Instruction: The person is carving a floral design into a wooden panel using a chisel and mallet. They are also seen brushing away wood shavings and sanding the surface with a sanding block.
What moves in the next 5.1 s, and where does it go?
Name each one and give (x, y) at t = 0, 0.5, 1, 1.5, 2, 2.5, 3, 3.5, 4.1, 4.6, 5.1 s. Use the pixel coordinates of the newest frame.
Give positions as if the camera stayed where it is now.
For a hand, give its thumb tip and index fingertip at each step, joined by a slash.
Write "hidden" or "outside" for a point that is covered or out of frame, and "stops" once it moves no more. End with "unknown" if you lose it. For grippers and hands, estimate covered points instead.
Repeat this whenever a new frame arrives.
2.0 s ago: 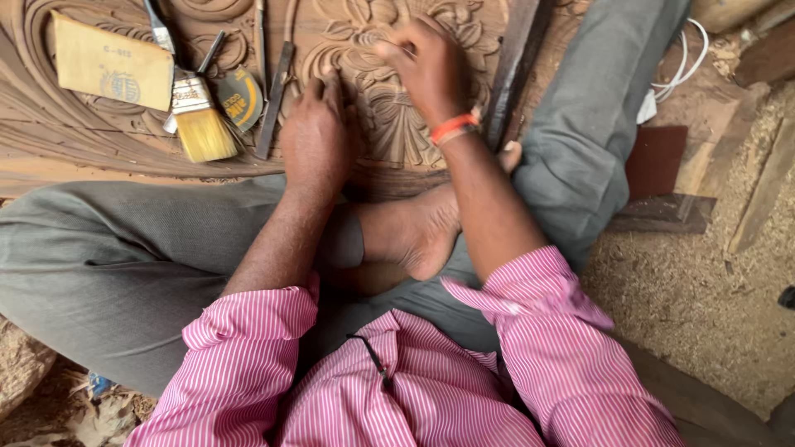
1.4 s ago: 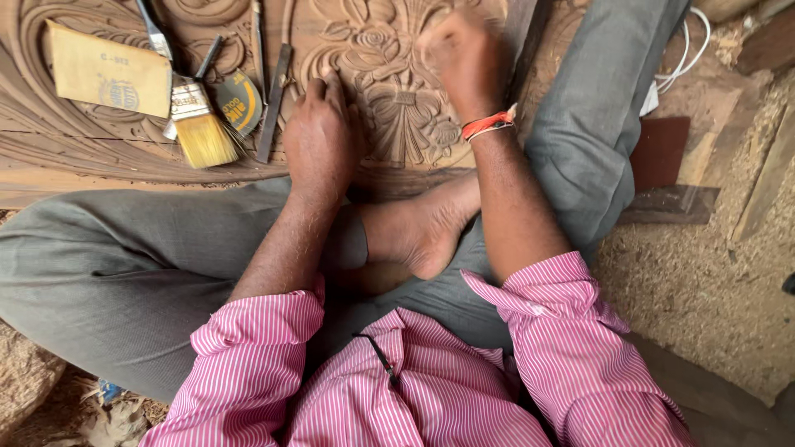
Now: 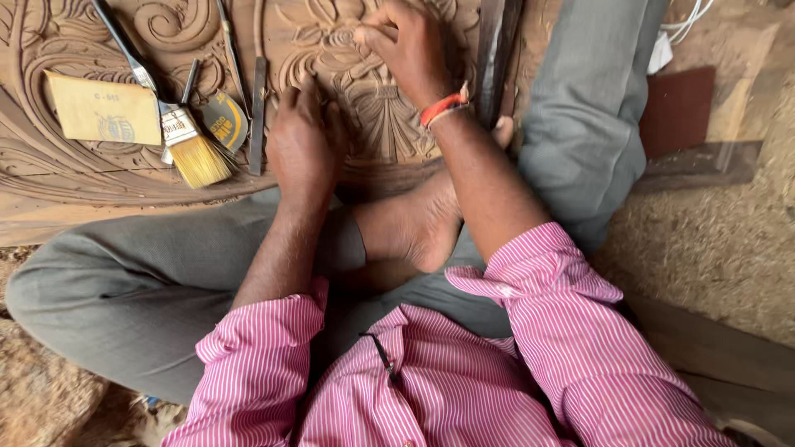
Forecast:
small folded reddish sandpaper: (379, 30) (377, 118) (377, 36) (374, 9) (378, 19) outside (371, 2) outside hidden hidden hidden
left hand: (333, 109)/(313, 82) (370, 110)/(380, 118) (371, 129)/(338, 90) (354, 123)/(343, 96) (349, 113)/(341, 97) (351, 116)/(344, 100) (346, 103)/(340, 93) (346, 109)/(337, 95) (346, 105)/(338, 91) (346, 110)/(338, 93) (340, 109)/(334, 95)
right hand: (364, 38)/(380, 38) (398, 121)/(395, 79) (348, 36)/(350, 30) (334, 9)/(347, 7) (338, 6)/(344, 2) outside (331, 1)/outside outside (330, 3)/(340, 2) (300, 7)/outside (288, 11)/outside

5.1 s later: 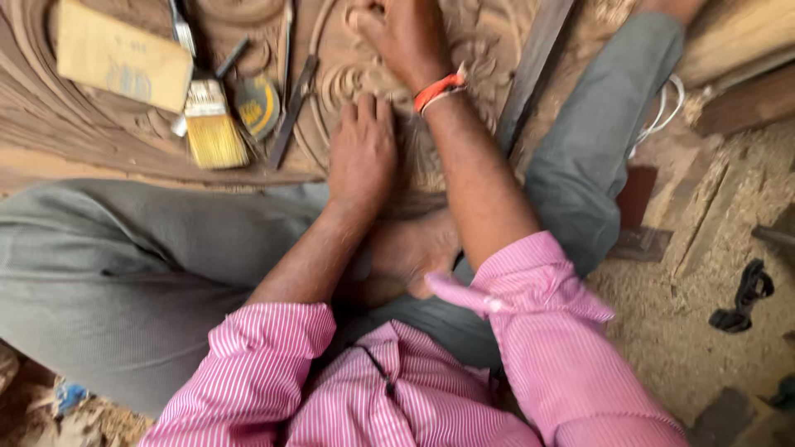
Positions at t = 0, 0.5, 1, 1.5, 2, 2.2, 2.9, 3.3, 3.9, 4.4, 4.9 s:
small folded reddish sandpaper: hidden hidden hidden (432, 141) (412, 123) (400, 112) stops
left hand: (386, 124)/(385, 109) (388, 124)/(385, 108) (384, 123)/(381, 111) (412, 135)/(405, 116) (399, 129)/(391, 113) (447, 177)/(450, 156) (445, 352)/(447, 352) (443, 341)/(446, 340) (529, 431)/(557, 328) (595, 433)/(592, 371) (563, 301)/(586, 294)
right hand: (363, 14)/(381, 5) (363, 37)/(375, 27) (391, 39)/(406, 35) (445, 142)/(442, 136) (530, 192)/(522, 183) (542, 333)/(538, 324) (489, 379)/(487, 375) (517, 341)/(512, 338) (680, 74)/(640, 36) (548, 69)/(559, 71) (562, 69)/(565, 65)

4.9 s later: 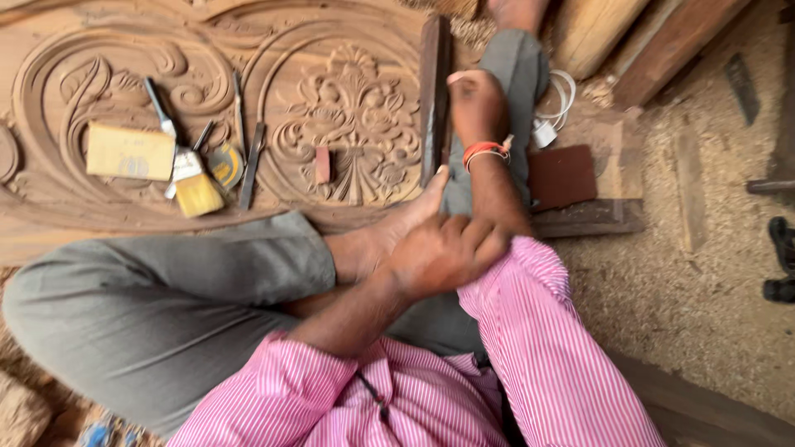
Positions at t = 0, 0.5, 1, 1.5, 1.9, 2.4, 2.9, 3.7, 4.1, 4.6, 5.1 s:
thin metal carving chisel: (238, 114) (238, 114) (238, 114) (238, 114) (238, 114) (238, 114) (238, 114) (217, 115) (224, 127) (222, 124) (234, 115)
long dark wooden mallet stick: (434, 99) (434, 99) (434, 99) (434, 99) (434, 99) (434, 99) (434, 99) (429, 90) (428, 101) (422, 113) (411, 120)
left hand: (486, 238)/(497, 222) (439, 208)/(442, 199) (479, 275)/(458, 260) (474, 281)/(471, 252) (447, 312)/(453, 299) (299, 217)/(302, 201) (231, 104)/(208, 107) (205, 93)/(198, 94) (232, 132)/(220, 120) (242, 126)/(231, 122) (245, 115)/(238, 117)
right hand: (447, 87)/(449, 84) (412, 136)/(412, 119) (405, 131)/(403, 120) (422, 95)/(418, 92) (464, 96)/(467, 101) (401, 167)/(401, 163) (380, 133)/(388, 114) (421, 128)/(413, 123) (412, 153)/(413, 137) (409, 154)/(416, 140) (400, 160)/(403, 137)

